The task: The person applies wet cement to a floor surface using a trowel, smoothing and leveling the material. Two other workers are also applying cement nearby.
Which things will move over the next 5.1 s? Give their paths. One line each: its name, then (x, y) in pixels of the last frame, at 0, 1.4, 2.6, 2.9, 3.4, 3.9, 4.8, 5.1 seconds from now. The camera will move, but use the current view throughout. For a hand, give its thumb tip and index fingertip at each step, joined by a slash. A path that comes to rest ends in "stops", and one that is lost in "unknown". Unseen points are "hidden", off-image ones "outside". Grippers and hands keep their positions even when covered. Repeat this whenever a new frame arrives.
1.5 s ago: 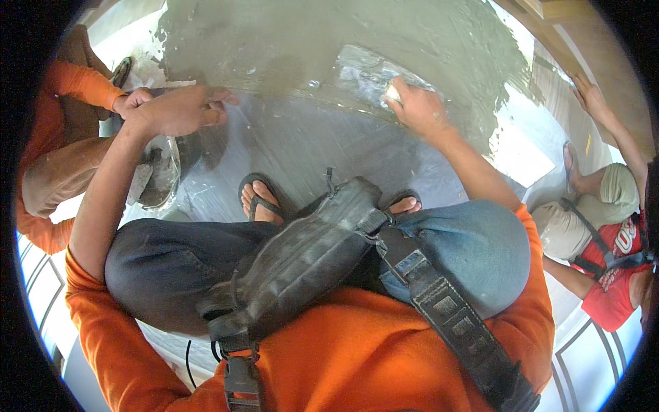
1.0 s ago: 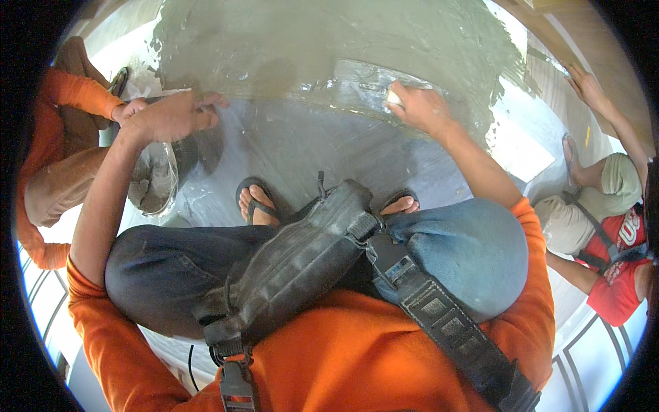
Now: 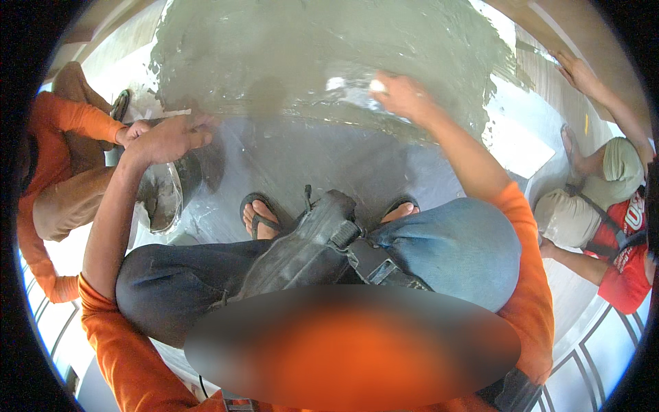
rectangular steel trowel with white handle: (367, 88) (406, 59) (431, 104) (463, 135) (416, 81) (457, 117) (475, 106) (491, 130)
left hand: (208, 136)/(213, 122) (206, 135)/(213, 125) (204, 123)/(207, 109) (204, 136)/(208, 119) (202, 133)/(207, 115) (195, 135)/(200, 120) (373, 178)/(395, 175) (413, 230)/(431, 221)
right hand: (371, 92)/(379, 77) (400, 72)/(410, 63) (449, 102)/(444, 107) (481, 144)/(470, 146) (426, 79)/(421, 86) (465, 122)/(457, 122) (478, 131)/(486, 117) (495, 158)/(502, 143)

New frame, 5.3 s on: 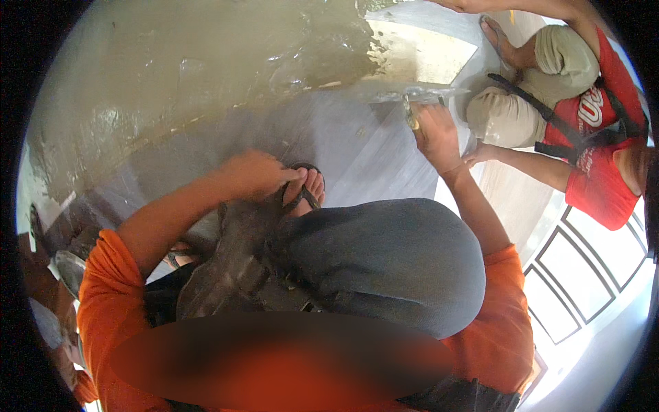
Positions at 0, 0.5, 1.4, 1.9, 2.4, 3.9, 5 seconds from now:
rectangular steel trowel with white handle: (414, 101) (382, 153) (286, 60) (297, 41) (281, 3) outside outside
left hand: (276, 188)/(287, 177) (175, 162)/(195, 142) (64, 255)/(58, 214) (63, 249)/(58, 216) (70, 313)/(49, 276) (61, 291)/(45, 255) (63, 289)/(47, 250)
right hand: (411, 123)/(409, 104) (389, 171)/(385, 159) (300, 58)/(308, 61) (303, 36)/(303, 43) outside outside outside

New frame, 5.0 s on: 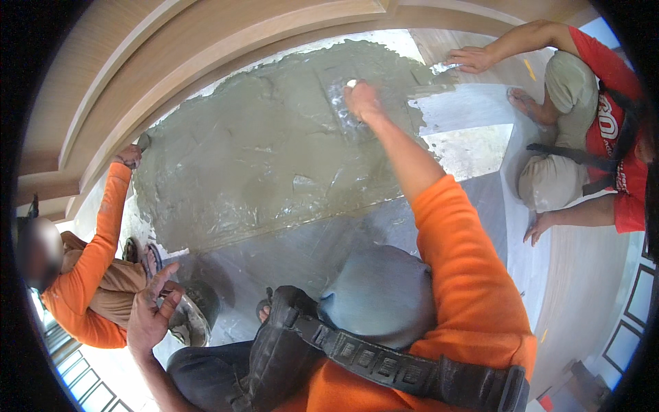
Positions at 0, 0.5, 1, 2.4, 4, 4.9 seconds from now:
rectangular steel trowel with white handle: (348, 101) (370, 76) (300, 108) (300, 97) (341, 76) (272, 105)
left hand: (178, 296)/(172, 267) (176, 304)/(171, 276) (176, 298)/(171, 269) (175, 306)/(168, 274) (176, 316)/(169, 288) (172, 315)/(164, 289)
right hand: (348, 85)/(359, 90) (373, 59)/(378, 73) (290, 87)/(300, 88) (295, 87)/(301, 82) (329, 69)/(335, 60) (269, 94)/(282, 88)

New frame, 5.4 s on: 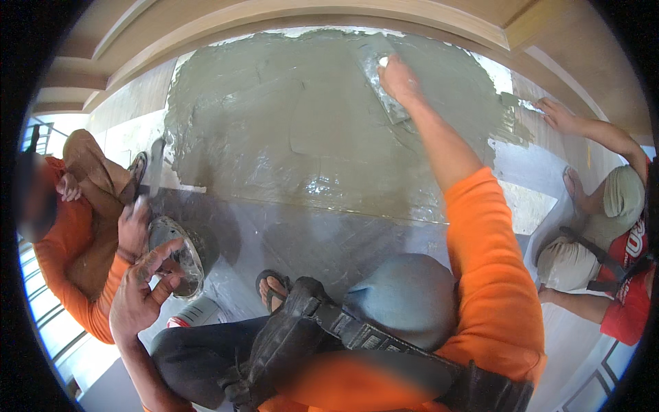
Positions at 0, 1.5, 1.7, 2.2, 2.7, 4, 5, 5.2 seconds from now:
rectangular steel trowel with white handle: (384, 80) (406, 70) (407, 75) (362, 75) (328, 77) (462, 104) (444, 141) (369, 118)
right hand: (377, 68)/(387, 63) (397, 59)/(404, 51) (403, 63)/(413, 58) (359, 63)/(375, 61) (326, 65)/(335, 60) (468, 86)/(477, 94) (451, 122)/(459, 129) (377, 102)/(387, 105)

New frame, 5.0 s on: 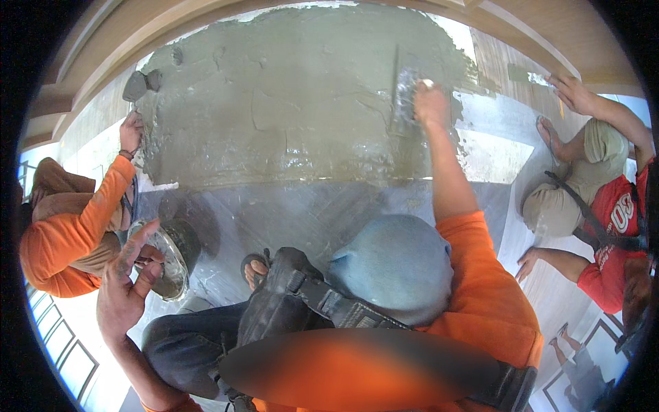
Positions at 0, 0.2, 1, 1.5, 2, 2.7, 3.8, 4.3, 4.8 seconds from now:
rectangular steel trowel with white handle: (409, 100) (330, 87) (416, 60) (271, 68) (421, 105) (271, 98) (315, 67) (440, 122) (309, 96)
left hand: (159, 267)/(152, 224) (156, 275)/(149, 229) (159, 269)/(152, 227) (156, 265)/(151, 223) (163, 262)/(155, 218) (159, 270)/(152, 229) (206, 202)/(186, 208) (208, 201)/(189, 209) (191, 137)/(183, 131)
right hand: (414, 80)/(423, 88) (336, 69)/(347, 72) (416, 43)/(423, 54) (279, 51)/(295, 49) (429, 92)/(439, 99) (275, 81)/(294, 76) (316, 42)/(335, 48) (444, 106)/(457, 118) (288, 79)/(308, 88)

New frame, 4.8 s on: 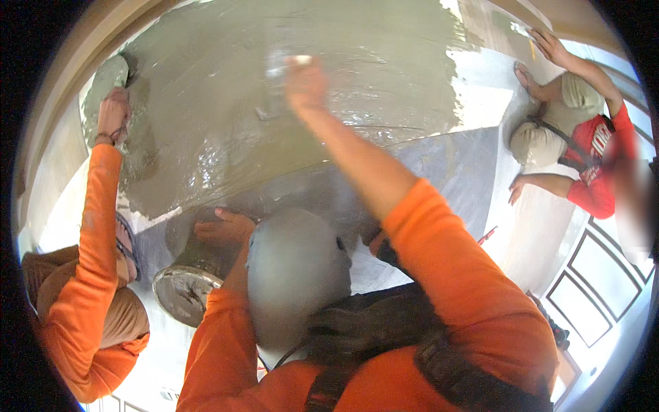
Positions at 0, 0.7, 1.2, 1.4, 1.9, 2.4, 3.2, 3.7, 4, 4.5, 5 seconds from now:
rectangular steel trowel with white handle: (288, 75) (426, 87) (345, 88) (274, 91) (261, 53) (425, 39) (366, 30) (221, 72) (312, 35) (374, 7) (285, 29)
left hand: (165, 167)/(153, 166) (106, 149)/(106, 146) (110, 121)/(111, 116) (113, 145)/(114, 140) (122, 132)/(123, 124) (120, 129)/(122, 119) (115, 168)/(116, 161) (106, 143)/(106, 141) (120, 118)/(119, 118) (122, 151)/(119, 149) (136, 110)/(132, 106)
right hand: (262, 65)/(281, 67) (435, 72)/(434, 80) (359, 71)/(360, 81) (274, 75)/(289, 83) (287, 55)/(303, 49) (429, 17)/(426, 28) (370, 9)/(376, 22) (214, 57)/(236, 55) (309, 11)/(323, 24) outside/(387, 7) (279, 14)/(298, 13)

